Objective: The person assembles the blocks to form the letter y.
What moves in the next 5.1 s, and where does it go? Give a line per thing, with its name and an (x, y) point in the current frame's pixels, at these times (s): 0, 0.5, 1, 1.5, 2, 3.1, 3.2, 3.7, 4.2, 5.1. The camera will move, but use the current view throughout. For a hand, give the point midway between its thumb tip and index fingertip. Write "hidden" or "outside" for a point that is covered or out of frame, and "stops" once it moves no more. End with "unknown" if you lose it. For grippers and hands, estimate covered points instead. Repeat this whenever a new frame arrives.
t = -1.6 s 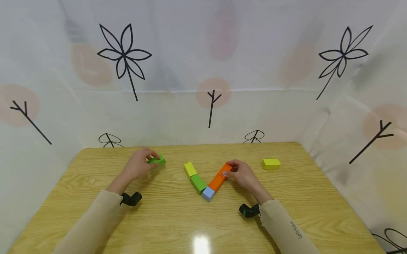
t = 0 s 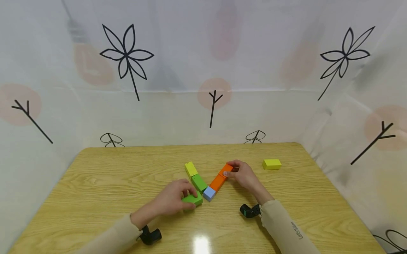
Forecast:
green rectangular block: (193, 200) (199, 203) stops
left hand: (201, 204) (208, 209) (210, 208) (210, 207) (208, 203) (208, 204) (208, 203) (208, 198) (196, 171) (196, 170)
right hand: (231, 169) (231, 169) (231, 169) (231, 169) (232, 168) (269, 158) (274, 159) (282, 160) (280, 162) (282, 164)

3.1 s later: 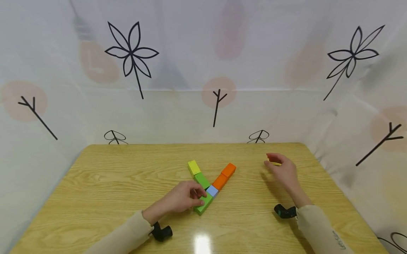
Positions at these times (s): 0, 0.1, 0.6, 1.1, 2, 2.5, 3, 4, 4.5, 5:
yellow rectangular block: (275, 164) (275, 164) (275, 164) (275, 164) (275, 164) (272, 170) (258, 180) (217, 214) (201, 226) (193, 226)
left hand: (211, 203) (211, 202) (210, 197) (199, 170) stops
right hand: (273, 158) (278, 159) (285, 160) (284, 162) (285, 164) (282, 170) (268, 180) (226, 215) (209, 225) (202, 227)

